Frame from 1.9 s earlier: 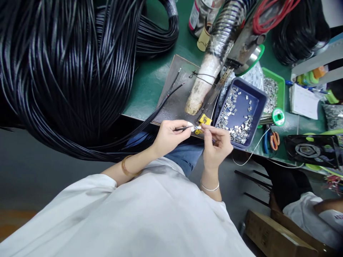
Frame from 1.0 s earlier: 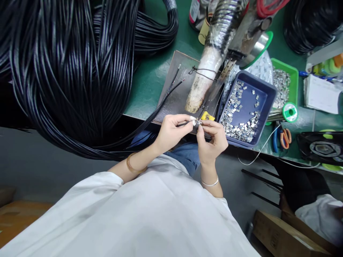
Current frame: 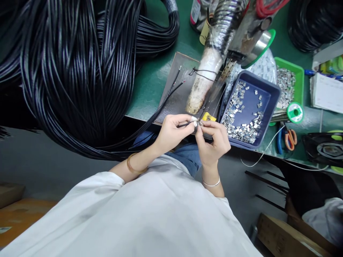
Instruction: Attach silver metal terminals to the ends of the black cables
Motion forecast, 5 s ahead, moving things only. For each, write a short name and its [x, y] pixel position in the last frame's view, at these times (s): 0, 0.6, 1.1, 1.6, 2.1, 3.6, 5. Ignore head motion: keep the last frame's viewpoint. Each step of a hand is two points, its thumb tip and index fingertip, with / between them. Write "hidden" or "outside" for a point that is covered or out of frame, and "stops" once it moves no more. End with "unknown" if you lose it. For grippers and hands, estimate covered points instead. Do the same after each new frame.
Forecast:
black cable: [183, 124] [184, 148] hidden hidden hidden hidden hidden
black cable: [174, 90] [174, 90] [156, 92] [183, 130] [184, 129] [186, 134] [184, 123]
silver metal terminal: [199, 123] [195, 151] hidden hidden hidden hidden hidden
solder wire: [263, 155] [269, 146] [256, 162] [265, 150] [264, 157] [263, 160] [262, 154]
left hand: [197, 126]/[201, 125] [194, 149]/[196, 149] [163, 99]/[161, 98] [196, 133]/[196, 131] [203, 133]/[196, 133] [201, 136]/[197, 137] [200, 124]/[198, 123]
right hand: [199, 128]/[199, 130] [265, 156]/[265, 156] [241, 123]/[244, 127] [240, 112]/[244, 116] [203, 130]/[202, 131] [202, 133]/[201, 136] [201, 130]/[200, 131]

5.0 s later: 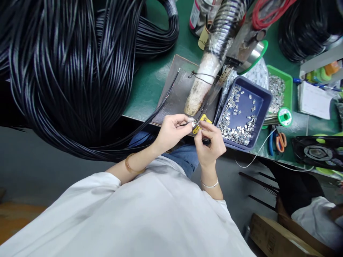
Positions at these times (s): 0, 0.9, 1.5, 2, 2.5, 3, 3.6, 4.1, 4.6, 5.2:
black cable: [182, 124] [182, 125] [182, 128] [183, 133] [183, 128] [182, 126] [186, 146] hidden hidden hidden
black cable: [174, 81] [174, 81] [174, 81] [174, 81] [174, 81] [174, 81] [174, 81] [157, 84] [174, 114] [179, 130]
black cable: hidden hidden hidden hidden hidden hidden hidden [150, 80] [176, 108] [180, 121]
silver metal terminal: [197, 124] [197, 123] [197, 130] [198, 132] [197, 126] [197, 124] [199, 150] hidden hidden hidden
solder wire: [256, 155] [256, 154] [256, 154] [254, 156] [255, 155] [255, 153] [260, 143] [268, 135] [261, 148] [263, 155]
left hand: [198, 126]/[196, 124] [195, 127]/[196, 127] [196, 132]/[194, 132] [197, 135]/[193, 136] [193, 127]/[194, 130] [194, 126]/[195, 127] [194, 148]/[196, 150] [157, 98]/[152, 97] [173, 131]/[168, 128] [192, 136]/[189, 138]
right hand: [198, 132]/[198, 132] [198, 131]/[198, 129] [200, 133]/[200, 133] [199, 135]/[199, 136] [198, 132]/[197, 130] [197, 130]/[197, 128] [248, 148]/[245, 147] [233, 133]/[237, 136] [235, 115]/[235, 117] [229, 133]/[231, 135]

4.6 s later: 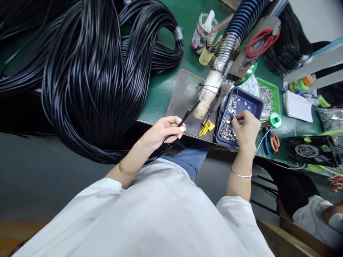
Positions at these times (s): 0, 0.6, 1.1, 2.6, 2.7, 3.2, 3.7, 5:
black cable: [185, 118] [189, 132] [192, 133] [193, 128] stops
black cable: [189, 113] [190, 124] [199, 126] [198, 121] stops
silver metal terminal: hidden [231, 128] [205, 132] [204, 129] stops
solder wire: [259, 146] [262, 149] [262, 154] [258, 151] stops
left hand: [187, 131]/[181, 129] [202, 136]/[198, 138] [207, 139]/[202, 137] [206, 129]/[202, 132] [205, 129]/[202, 131] stops
right hand: [234, 118]/[234, 120] [233, 133]/[234, 134] [207, 134]/[207, 133] [206, 137]/[207, 136] [206, 136]/[206, 136] stops

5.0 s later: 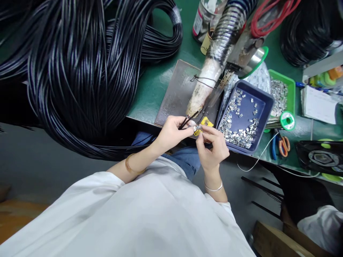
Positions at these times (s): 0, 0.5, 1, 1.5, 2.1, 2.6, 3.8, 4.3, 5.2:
black cable: [191, 118] [190, 117] [190, 124] [189, 120] [188, 123] [190, 126] [188, 121] [190, 120] [192, 118]
left hand: [197, 129]/[197, 129] [196, 128]/[194, 131] [194, 134]/[193, 137] [196, 131]/[196, 132] [195, 127]/[194, 131] [194, 134]/[190, 140] [195, 132]/[194, 135] [197, 133]/[194, 135] [196, 126]/[196, 129]
right hand: [200, 135]/[200, 135] [201, 133]/[201, 135] [202, 135]/[201, 135] [200, 135]/[199, 134] [198, 132]/[198, 131] [211, 136]/[210, 133] [229, 137]/[233, 134] [197, 138]/[196, 140] [200, 133]/[201, 133]

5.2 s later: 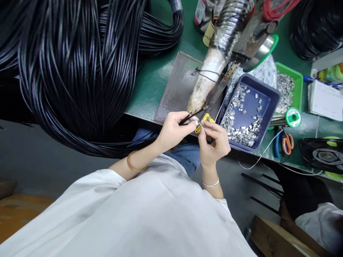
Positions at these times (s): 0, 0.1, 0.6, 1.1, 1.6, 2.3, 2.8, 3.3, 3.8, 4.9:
black cable: [186, 123] [186, 123] [186, 125] [174, 123] [169, 118] hidden hidden hidden hidden hidden
black cable: [193, 114] [193, 115] [192, 115] [185, 127] [184, 111] [185, 127] [186, 132] [185, 134] [184, 133] [184, 130]
silver metal terminal: hidden hidden hidden hidden hidden [217, 136] [201, 129] [199, 132] [197, 132] [201, 134]
solder wire: [262, 155] [262, 155] [262, 155] [246, 164] [271, 144] [267, 155] [265, 162] [264, 162] [263, 160] [261, 160]
left hand: [197, 123]/[196, 126] [197, 123]/[197, 127] [196, 124]/[196, 128] [189, 127]/[187, 135] [185, 118]/[187, 123] [199, 132]/[194, 132] [204, 137]/[197, 138] [199, 139]/[196, 140] [197, 137]/[191, 139] [201, 135]/[195, 136]
right hand: [201, 130]/[202, 130] [201, 130]/[202, 130] [200, 134]/[201, 135] [264, 132]/[264, 136] [240, 129]/[238, 132] [225, 135]/[229, 140] [203, 134]/[202, 134] [212, 137]/[208, 137] [200, 136]/[198, 134] [205, 136]/[205, 136]

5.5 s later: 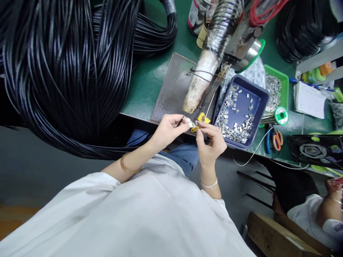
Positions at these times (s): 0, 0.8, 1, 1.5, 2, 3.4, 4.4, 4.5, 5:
black cable: [181, 121] [181, 121] [181, 121] [181, 119] [180, 120] [180, 123] [181, 121] [182, 123] [181, 129]
left hand: [196, 126]/[188, 129] [198, 125]/[187, 129] [198, 124]/[188, 129] [194, 123]/[192, 126] [193, 123]/[192, 127] [193, 127]/[190, 129] [194, 124]/[192, 127] [194, 125]/[192, 129] [194, 129]/[191, 138]
right hand: [198, 132]/[199, 130] [196, 133]/[195, 131] [195, 133]/[195, 132] [195, 129]/[196, 129] [194, 129]/[195, 130] [208, 134]/[208, 132] [197, 131]/[197, 131] [198, 130]/[198, 130] [200, 128]/[200, 129]

